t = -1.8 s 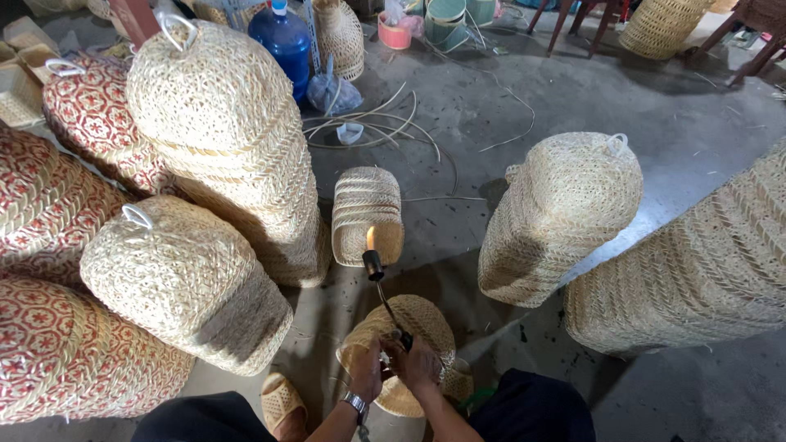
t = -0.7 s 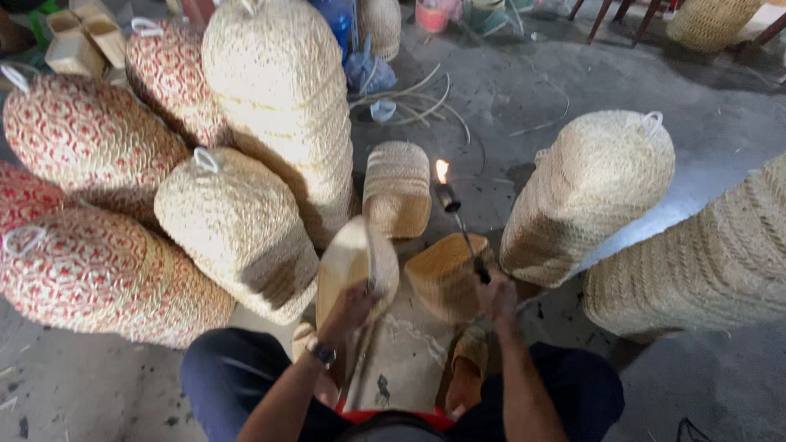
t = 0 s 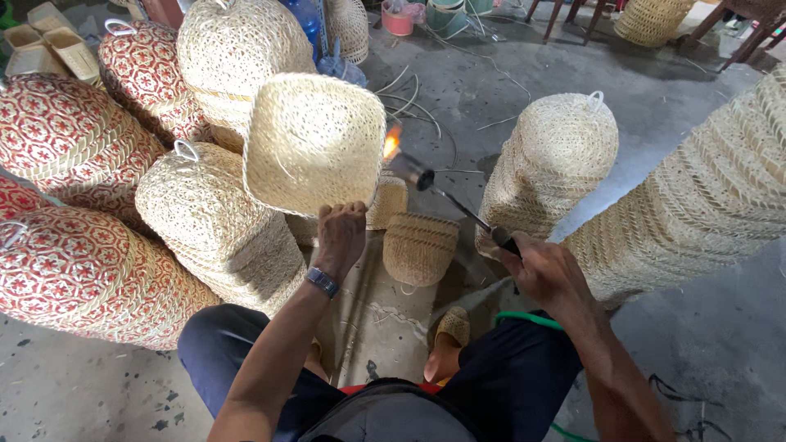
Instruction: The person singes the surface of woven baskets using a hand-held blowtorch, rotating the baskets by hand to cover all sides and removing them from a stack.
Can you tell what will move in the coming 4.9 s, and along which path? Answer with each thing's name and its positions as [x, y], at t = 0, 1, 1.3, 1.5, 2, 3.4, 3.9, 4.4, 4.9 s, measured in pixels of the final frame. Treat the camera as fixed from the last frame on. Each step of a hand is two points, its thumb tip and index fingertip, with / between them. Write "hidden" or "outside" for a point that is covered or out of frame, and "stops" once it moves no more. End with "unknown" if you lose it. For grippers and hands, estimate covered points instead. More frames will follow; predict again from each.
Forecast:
gas blowtorch with green hose: [461, 207] [472, 179] [475, 167] [475, 160] [467, 145] [451, 194] [461, 157] [451, 154] [423, 194]
cream woven basket with white loop: [314, 146] [327, 135] [338, 144] [347, 150] [359, 156] [356, 162] [365, 181] [396, 218] [410, 273]
left hand: [359, 213]/[360, 215] [341, 223]/[337, 213] [342, 229]/[338, 222] [345, 234]/[341, 229] [351, 238]/[348, 233] [353, 244]/[346, 247] [388, 263]/[385, 260] [424, 275]/[411, 232] [357, 255]/[359, 242]
right hand: [500, 253]/[511, 246] [507, 224]/[527, 227] [508, 216]/[529, 211] [507, 209]/[527, 218] [501, 194]/[513, 200] [478, 239]/[496, 239] [449, 221]/[466, 231] [457, 219]/[463, 231] [455, 241]/[466, 238]

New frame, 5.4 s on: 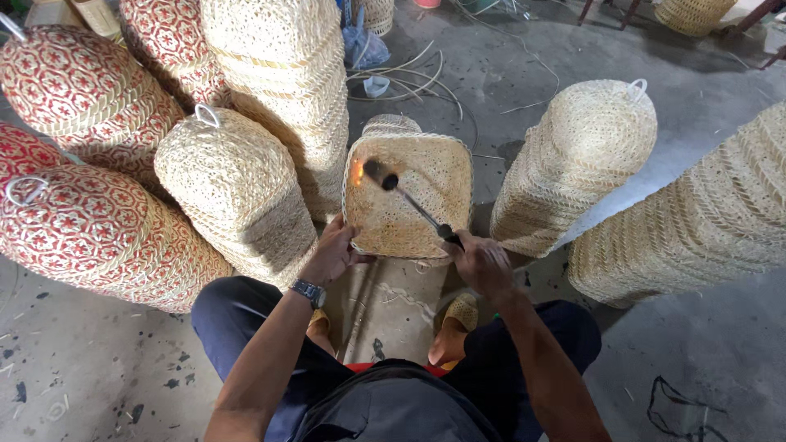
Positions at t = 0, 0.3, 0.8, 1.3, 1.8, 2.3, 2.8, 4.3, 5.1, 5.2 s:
gas blowtorch with green hose: [416, 206] [417, 194] [421, 183] [473, 167] [453, 172] [481, 170] [493, 171] [458, 192] [437, 159] [417, 176]
cream woven basket with white loop: [408, 196] [396, 190] [383, 181] [367, 170] [360, 160] [364, 170] [359, 172] [380, 139] [393, 135] [399, 137]
left hand: [358, 226]/[363, 211] [356, 226]/[356, 208] [350, 227]/[341, 204] [338, 215]/[320, 181] [309, 204]/[293, 169] [303, 206]/[293, 171] [318, 213]/[319, 189] [358, 203]/[340, 178] [370, 204]/[352, 175] [374, 204]/[359, 176]
right hand: [445, 244]/[455, 241] [449, 236]/[452, 227] [450, 235]/[461, 232] [504, 214]/[509, 221] [502, 213]/[502, 220] [530, 211]/[528, 216] [540, 215]/[538, 225] [482, 233]/[505, 231] [461, 209]/[471, 204] [453, 218]/[459, 215]

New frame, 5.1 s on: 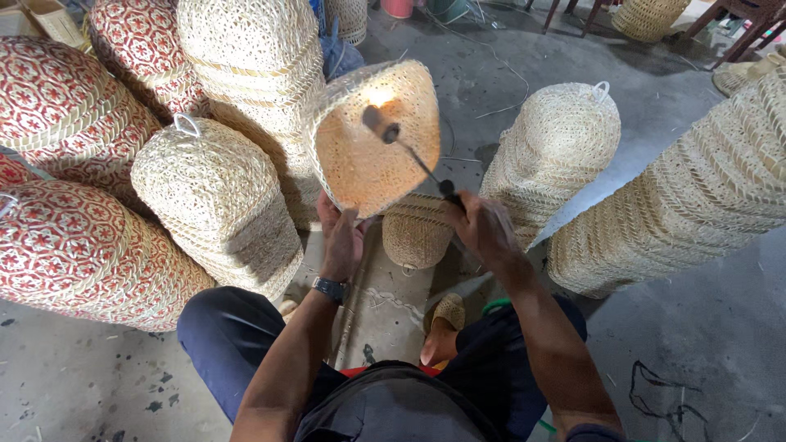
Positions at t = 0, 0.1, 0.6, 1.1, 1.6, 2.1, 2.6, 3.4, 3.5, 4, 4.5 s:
gas blowtorch with green hose: [418, 161] [398, 178] [401, 206] [440, 213] [437, 222] [474, 193] [489, 175] [488, 192] [472, 201] [444, 206] [438, 207]
cream woven basket with white loop: [373, 139] [378, 140] [380, 143] [336, 129] [326, 136] [335, 156] [351, 176] [362, 202] [357, 189] [333, 210] [321, 204]
left hand: [353, 208]/[334, 180] [357, 208]/[341, 181] [355, 209]/[338, 185] [331, 202]/[311, 184] [322, 203]/[308, 197] [285, 186]/[292, 189] [285, 158]/[286, 146] [364, 170]/[339, 132] [357, 178]/[341, 145] [305, 184]/[310, 179] [250, 187]/[258, 199]
right hand: [443, 209]/[452, 204] [435, 218]/[441, 215] [438, 240]/[448, 237] [466, 251]/[481, 249] [470, 261]/[479, 259] [509, 232]/[528, 259] [534, 226]/[531, 241] [527, 242]/[534, 265] [515, 243]/[521, 264] [486, 235]/[495, 252] [492, 235]/[509, 257]

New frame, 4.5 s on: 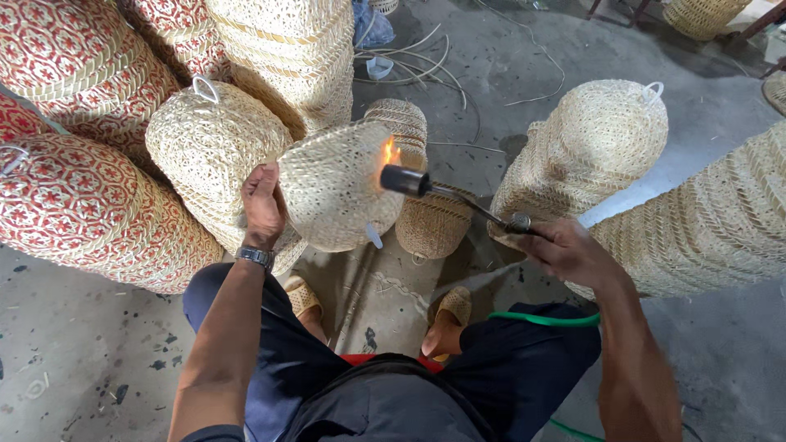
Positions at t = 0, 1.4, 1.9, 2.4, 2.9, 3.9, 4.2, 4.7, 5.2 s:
gas blowtorch with green hose: [464, 200] [470, 211] [492, 196] [491, 178] [479, 177] [478, 231] [484, 194] [502, 199] [539, 171]
cream woven basket with white loop: [340, 185] [346, 145] [340, 134] [357, 147] [378, 162] [362, 163] [371, 163] [353, 138] [246, 81]
left hand: [270, 162]/[277, 175] [279, 172]/[299, 156] [270, 151]/[283, 149] [301, 155]/[309, 170] [339, 169]/[350, 173] [312, 166]/[321, 153] [314, 168]/[329, 154] [281, 152]/[295, 136] [171, 130]/[178, 116]
right hand: [520, 235]/[534, 259] [515, 256]/[517, 272] [540, 245]/[539, 263] [535, 223]/[546, 251] [523, 220]/[532, 239] [527, 267]/[520, 262] [528, 241]/[534, 257] [546, 244]/[546, 263] [562, 223]/[556, 241]

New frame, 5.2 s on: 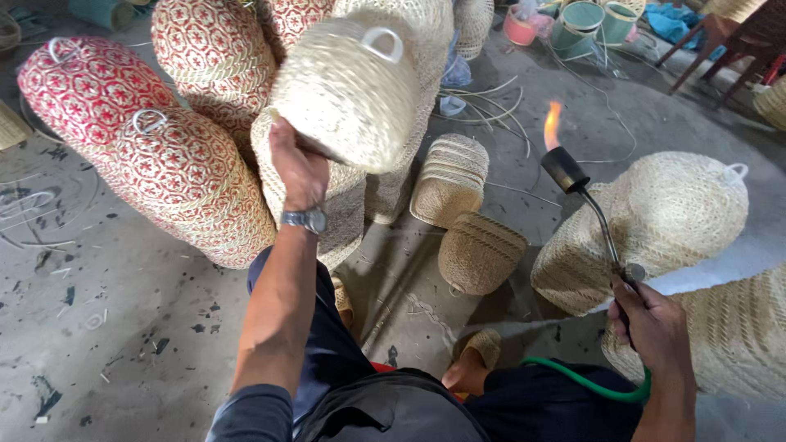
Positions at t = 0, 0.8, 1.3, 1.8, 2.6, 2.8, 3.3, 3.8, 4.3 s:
gas blowtorch with green hose: [603, 226] [600, 201] [577, 178] [591, 176] [589, 178] [579, 176] [565, 183] [541, 201] [529, 237]
cream woven basket with white loop: [345, 97] [306, 123] [310, 115] [304, 137] stops
cream woven basket with white loop: hidden hidden hidden hidden hidden [467, 248] [420, 259] [420, 278] [472, 303]
short stack of nested woven baskets: [480, 254] [480, 254] [480, 254] [480, 254] [475, 261] [473, 268] [440, 259] [440, 274] [496, 294]
left hand: [281, 125]/[288, 115] [320, 83]/[283, 54] [322, 56]/[310, 67] [419, 185]/[413, 182] [484, 267]/[496, 244] [479, 271]/[489, 250] [447, 268]/[441, 262] [450, 273]/[445, 273] [498, 275]/[506, 288]
right hand: [619, 281]/[609, 299] [610, 254]/[603, 277] [582, 223]/[574, 243] [585, 214]/[576, 232] [584, 216]/[575, 233] [577, 217]/[570, 232] [567, 219]/[564, 229] [536, 245]/[549, 250] [509, 272]/[539, 281]

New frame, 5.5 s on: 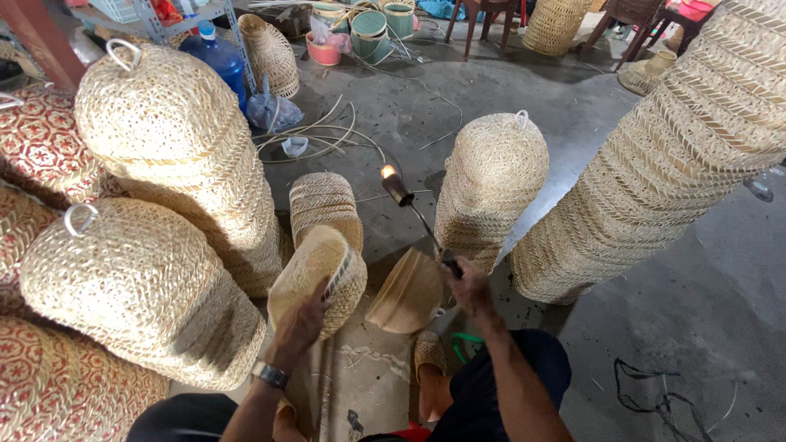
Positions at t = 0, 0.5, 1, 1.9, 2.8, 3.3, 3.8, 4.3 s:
gas blowtorch with green hose: [422, 222] [412, 235] [415, 219] [413, 223] [409, 233] [402, 214] [394, 215] [385, 218]
cream woven basket with white loop: [318, 285] [292, 237] [267, 251] [243, 228] [223, 205] [259, 222] [286, 224] [282, 215]
short stack of nested woven baskets: [408, 295] [420, 309] stops
left hand: [322, 295]/[323, 280] [224, 214]/[231, 247] [170, 228]/[185, 262] [163, 256]/[194, 231] [136, 244]/[172, 223] [168, 227]/[195, 258] [247, 245]/[260, 249] [262, 239]/[276, 240]
right hand: [445, 269]/[448, 266] [468, 267]/[471, 256] [461, 254]/[464, 253] [468, 261]/[466, 256] [462, 268]/[460, 261] [456, 251]/[454, 243] [444, 248]/[451, 242] [435, 261]/[442, 256]

